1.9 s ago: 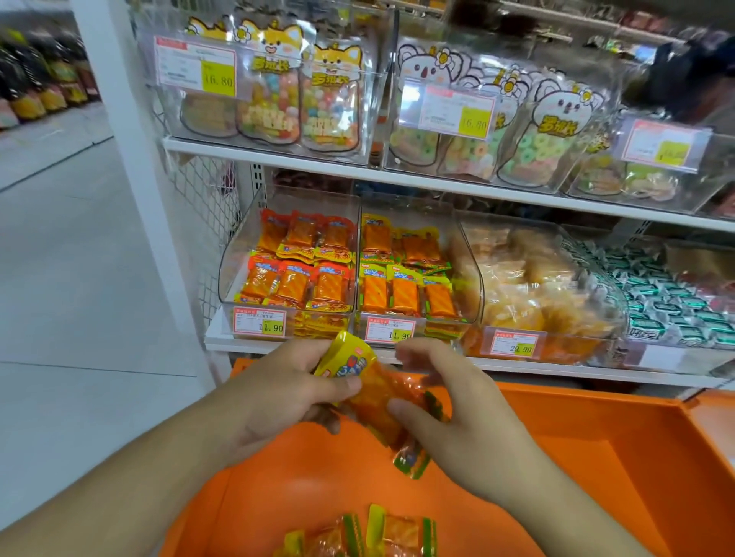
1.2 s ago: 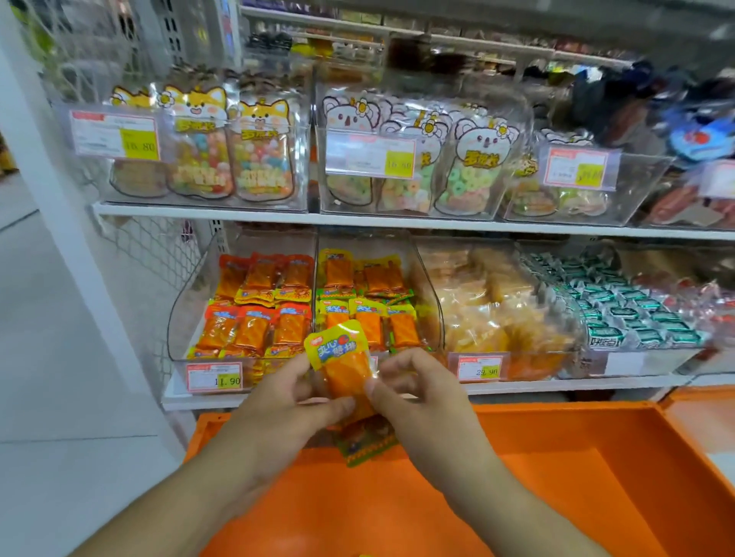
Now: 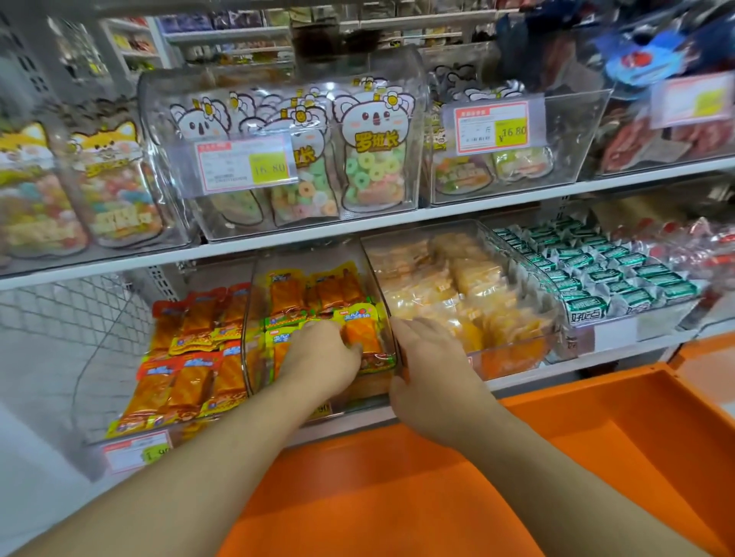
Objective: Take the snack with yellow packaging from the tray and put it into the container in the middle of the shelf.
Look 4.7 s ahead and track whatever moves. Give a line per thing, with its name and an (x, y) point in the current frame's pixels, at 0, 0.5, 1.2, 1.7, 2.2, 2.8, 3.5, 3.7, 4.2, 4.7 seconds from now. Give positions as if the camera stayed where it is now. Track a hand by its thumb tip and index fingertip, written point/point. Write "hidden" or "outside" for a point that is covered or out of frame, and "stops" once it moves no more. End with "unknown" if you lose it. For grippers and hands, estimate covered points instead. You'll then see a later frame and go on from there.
yellow snack packet: outside outside outside outside (276, 556) outside hidden hidden hidden hidden
yellow snack packet: outside outside outside outside (355, 532) outside (261, 505) (264, 485) (216, 514) (231, 493)
left hand: (362, 343)/(350, 353) (340, 425)/(347, 413) outside outside (287, 532)/(283, 528) outside (229, 502)/(222, 475) (228, 514)/(239, 512) (203, 502)/(218, 475) (239, 510)/(227, 453)
right hand: (407, 382)/(393, 346) (378, 442)/(371, 401) outside outside (361, 527)/(352, 525) (279, 556)/(249, 549) (264, 528)/(272, 495) (273, 513)/(272, 487) outside/(227, 508) (251, 501)/(254, 482)

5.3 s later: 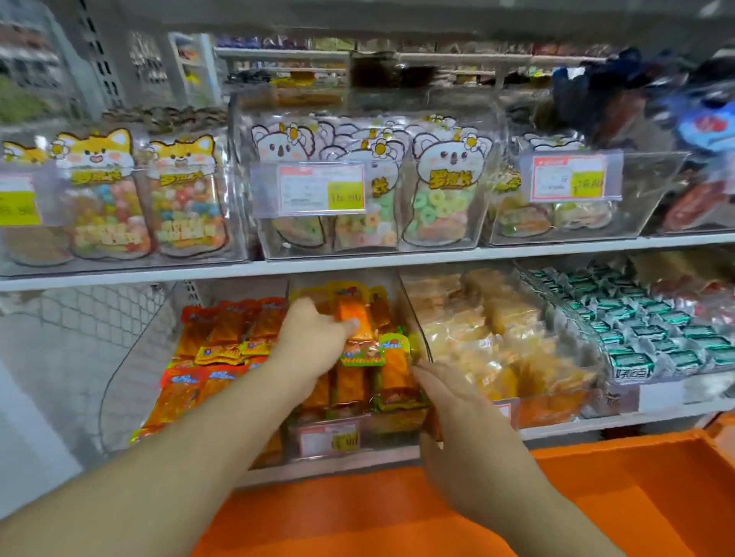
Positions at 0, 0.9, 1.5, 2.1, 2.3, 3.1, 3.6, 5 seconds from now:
yellow snack packet: (356, 324) (380, 312) stops
left hand: (364, 319)/(341, 312) (381, 308)/(363, 310) (386, 324)/(378, 303) outside outside outside outside (228, 534)/(270, 529)
right hand: (424, 427)/(409, 354) (435, 411)/(424, 336) (419, 410)/(411, 352) outside outside outside outside outside

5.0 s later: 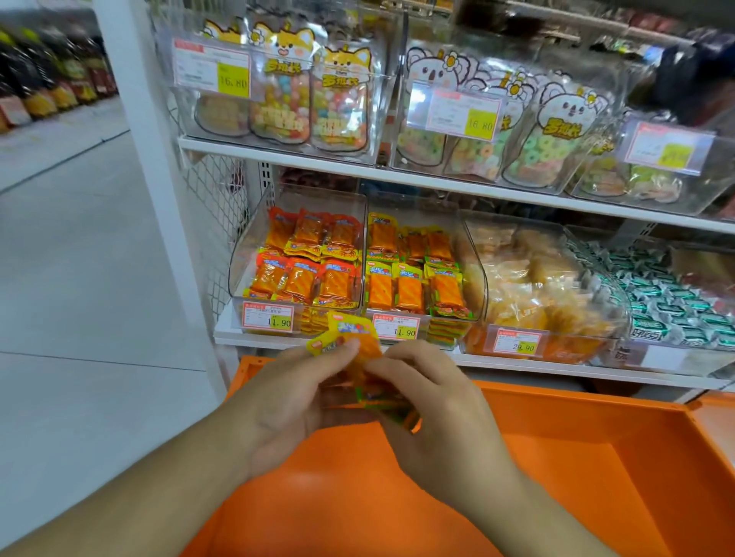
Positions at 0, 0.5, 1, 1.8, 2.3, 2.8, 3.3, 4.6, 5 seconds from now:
yellow snack packet: (367, 362) (375, 369) (381, 339) (412, 235) (417, 236) (411, 236) stops
yellow snack packet: hidden hidden hidden hidden hidden hidden hidden outside (345, 522)
yellow snack packet: hidden hidden hidden hidden hidden hidden hidden outside (411, 512)
left hand: (357, 346)/(376, 355) (364, 383)/(374, 360) (384, 348)/(384, 323) (421, 231)/(397, 232) (430, 253)/(428, 236) (413, 251)/(422, 227) (432, 269)/(447, 256) outside (327, 510)/(326, 514)
right hand: (378, 412)/(367, 363) (379, 394)/(384, 341) (398, 353)/(401, 307) (475, 315)/(482, 265) (476, 318)/(480, 270) (477, 318)/(480, 270) (468, 340)/(472, 294) outside (423, 508)/(425, 509)

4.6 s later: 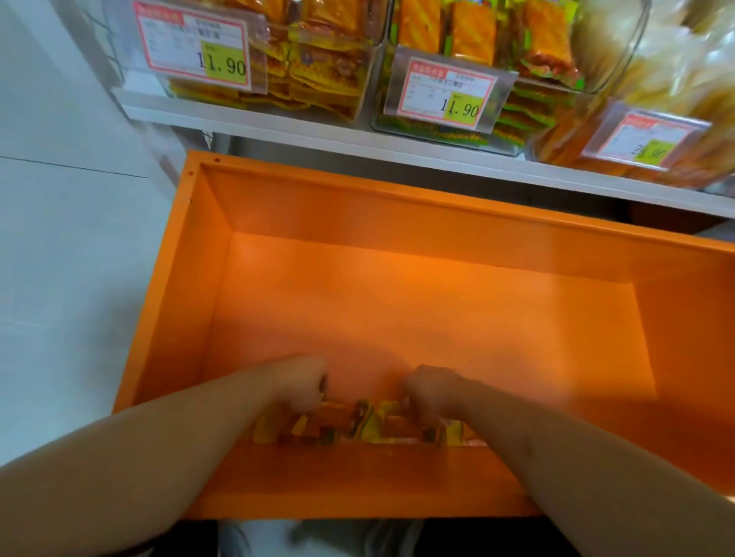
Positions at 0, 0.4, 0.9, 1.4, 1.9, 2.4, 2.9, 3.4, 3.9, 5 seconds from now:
yellow snack packet: (330, 419) (348, 358) (337, 157) (320, 131) hidden hidden hidden hidden hidden hidden
yellow snack packet: (397, 423) (429, 352) (568, 190) (426, 140) (436, 201) (440, 184) outside outside outside outside
left hand: (313, 402)/(313, 404) (326, 346)/(324, 350) (277, 83)/(317, 97) (334, 8)/(394, 87) (374, 174)/(398, 161) (439, 141)/(454, 105) outside (390, 33)/outside (386, 31)/outside (313, 392)/(317, 369)
right hand: (430, 420)/(424, 415) (441, 348)/(444, 350) (626, 193)/(596, 207) (510, 192)/(483, 109) (479, 207)/(482, 121) (477, 174)/(501, 110) outside outside (441, 26)/(443, 16) (414, 390)/(396, 375)

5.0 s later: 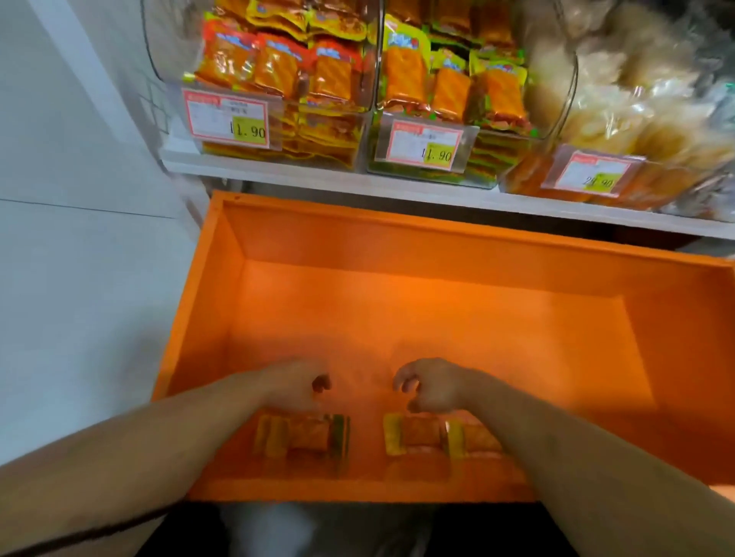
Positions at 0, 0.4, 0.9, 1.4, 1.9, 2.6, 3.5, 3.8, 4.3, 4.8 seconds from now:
yellow snack packet: (308, 435) (307, 439) (329, 392) (342, 300) (395, 282) (385, 284) hidden hidden hidden hidden
yellow snack packet: (418, 433) (414, 439) (404, 392) (452, 322) (453, 251) (404, 261) (358, 150) (375, 176) (429, 146) (463, 54)
yellow snack packet: (265, 435) (287, 420) (307, 406) (317, 329) (314, 318) stops
left hand: (321, 408)/(324, 387) (320, 430)/(329, 423) (339, 383)/(332, 384) (353, 278)/(359, 282) (388, 201)/(395, 214) (396, 278)/(414, 232) (353, 168)/(372, 163) (370, 196)/(381, 161) (441, 137)/(455, 104) (459, 36)/(438, 11)
right hand: (415, 404)/(398, 391) (423, 433)/(406, 422) (410, 388)/(415, 389) (446, 312)/(472, 315) (449, 229)/(456, 226) (406, 225)/(433, 136) (398, 266)/(384, 214) (410, 203)/(428, 153) (448, 155)/(480, 105) (561, 153)/(563, 73)

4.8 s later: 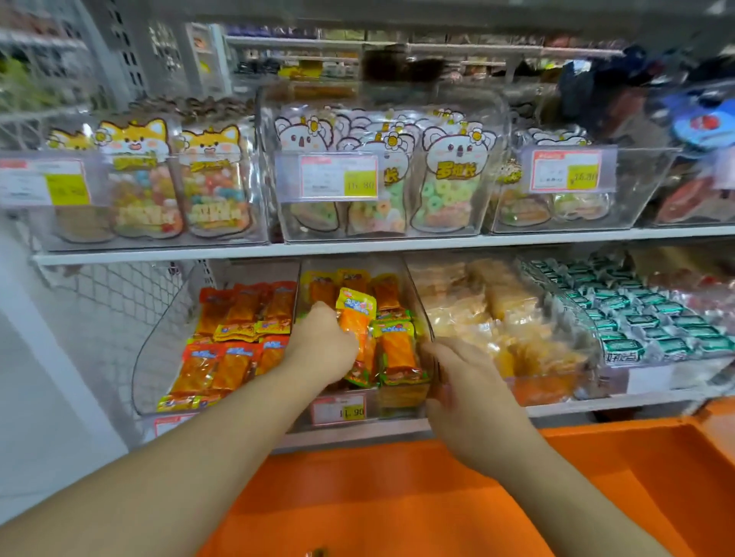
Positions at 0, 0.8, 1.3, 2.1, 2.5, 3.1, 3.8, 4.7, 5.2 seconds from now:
yellow snack packet: outside outside outside outside outside outside outside (302, 513) (286, 485)
yellow snack packet: outside outside outside outside outside outside outside (336, 502) (276, 496)
left hand: (346, 332)/(331, 318) (374, 362)/(377, 327) (370, 362)/(362, 329) (379, 371)/(368, 333) (382, 383)/(371, 337) outside outside (292, 532)/(303, 519) (258, 535)/(278, 474)
right hand: (433, 402)/(416, 347) (442, 403)/(421, 348) (436, 428)/(419, 355) (427, 426)/(408, 352) (428, 424)/(403, 353) outside outside (364, 503)/(350, 491) (354, 522)/(266, 496)

